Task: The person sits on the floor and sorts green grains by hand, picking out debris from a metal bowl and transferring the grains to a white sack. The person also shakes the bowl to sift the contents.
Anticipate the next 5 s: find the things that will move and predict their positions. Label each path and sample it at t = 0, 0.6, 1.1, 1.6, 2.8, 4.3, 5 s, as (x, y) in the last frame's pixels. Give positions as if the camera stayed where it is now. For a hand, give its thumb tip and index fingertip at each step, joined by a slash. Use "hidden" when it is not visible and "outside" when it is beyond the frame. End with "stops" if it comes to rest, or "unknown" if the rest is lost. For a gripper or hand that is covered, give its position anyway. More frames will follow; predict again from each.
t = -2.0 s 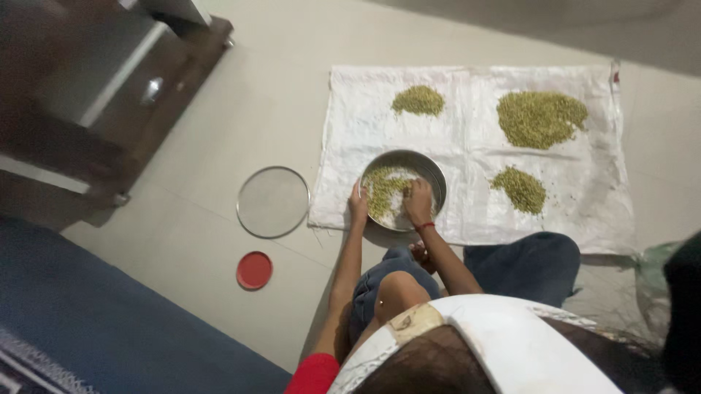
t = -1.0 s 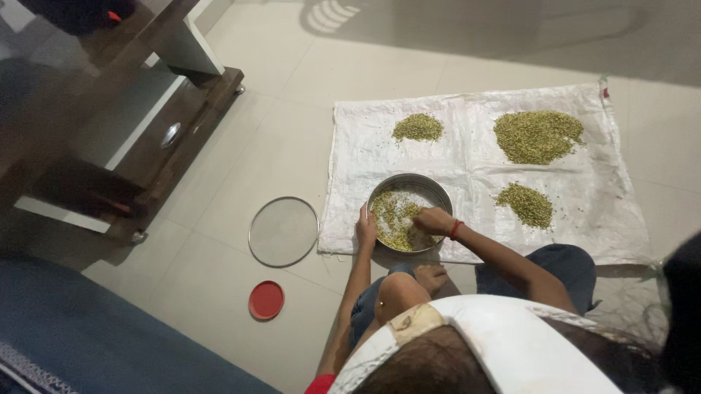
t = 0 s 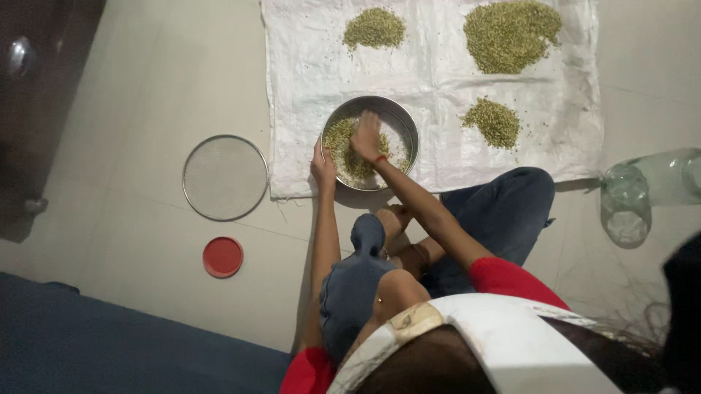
right hand: (351, 119)/(362, 101) (358, 136)/(356, 129) (375, 176)/(371, 176) (366, 148)/(351, 142) (364, 161)/(352, 157) (385, 152)/(373, 147) (372, 139)/(358, 130)

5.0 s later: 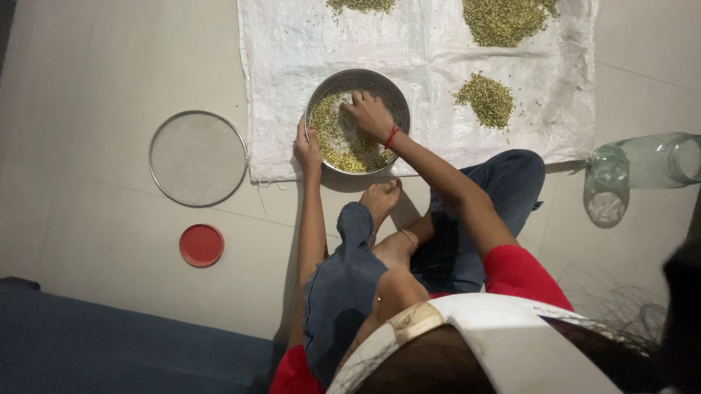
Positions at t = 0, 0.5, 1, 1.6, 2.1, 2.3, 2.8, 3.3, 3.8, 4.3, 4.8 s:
round metal sieve bowl: (357, 121) (357, 123) (358, 121) (358, 122) (358, 122) (349, 121) (348, 114) (357, 98) (365, 97) stops
left hand: (311, 128)/(303, 114) (311, 127)/(304, 114) (311, 126)/(304, 115) (312, 126)/(304, 114) (311, 125)/(304, 114) (303, 125)/(297, 115) (295, 120)/(290, 109) (253, 134)/(251, 104) (272, 127)/(263, 100) (266, 137)/(267, 102) (262, 139)/(268, 106)
right hand: (356, 113)/(341, 103) (351, 112)/(341, 105) (349, 118)/(338, 105) (362, 123)/(352, 114) (383, 144)/(378, 140) (378, 131)/(382, 124) (402, 95)/(395, 89) (416, 96)/(400, 98) (424, 97)/(409, 98) (425, 95)/(410, 96) (425, 95)/(414, 93)

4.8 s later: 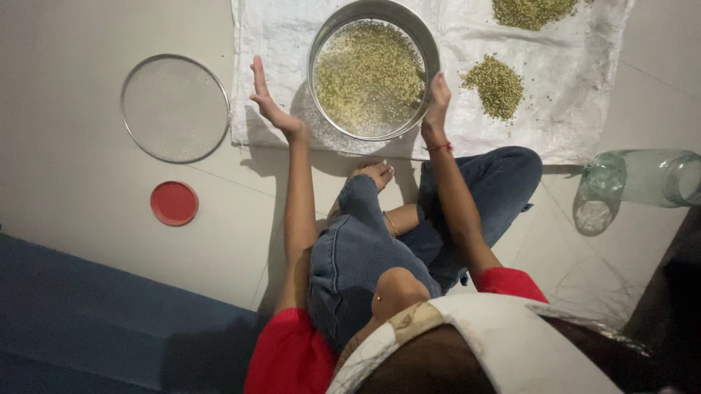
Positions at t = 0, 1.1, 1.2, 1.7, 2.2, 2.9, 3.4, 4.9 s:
round metal sieve bowl: (373, 71) (300, 64) (302, 67) (310, 72) (309, 75) (315, 68) outside outside
left hand: (260, 100)/(269, 64) (245, 87)/(235, 70) (246, 87)/(234, 70) (254, 88)/(243, 70) (254, 92)/(244, 74) (259, 87)/(249, 71) (285, 13)/outside (320, 45)/(310, 16)
right hand: (433, 79)/(421, 75) outside outside outside outside outside outside outside

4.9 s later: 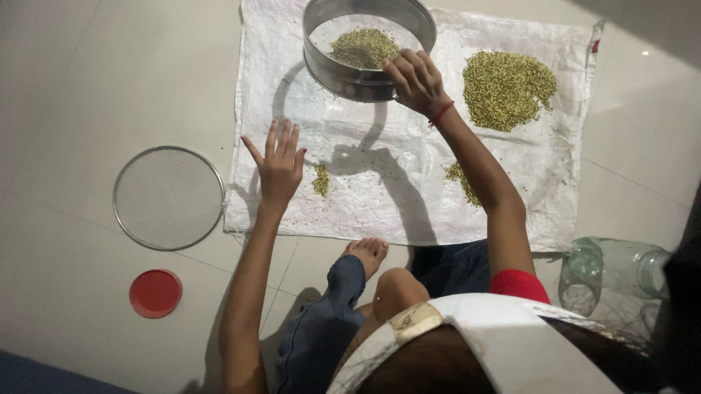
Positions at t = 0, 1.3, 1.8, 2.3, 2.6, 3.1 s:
round metal sieve bowl: (368, 42) (326, 157) (326, 168) (328, 153) stops
left hand: (304, 148)/(296, 126) (294, 159)/(277, 129) (297, 164)/(290, 140) (393, 143)/(398, 119) (416, 126)/(426, 103) (410, 131)/(419, 107)
right hand: (387, 71)/(387, 62) (381, 144)/(379, 137) (384, 158)/(385, 159) (535, 96)/(534, 98) (520, 70)/(525, 66) (509, 57)/(498, 64)

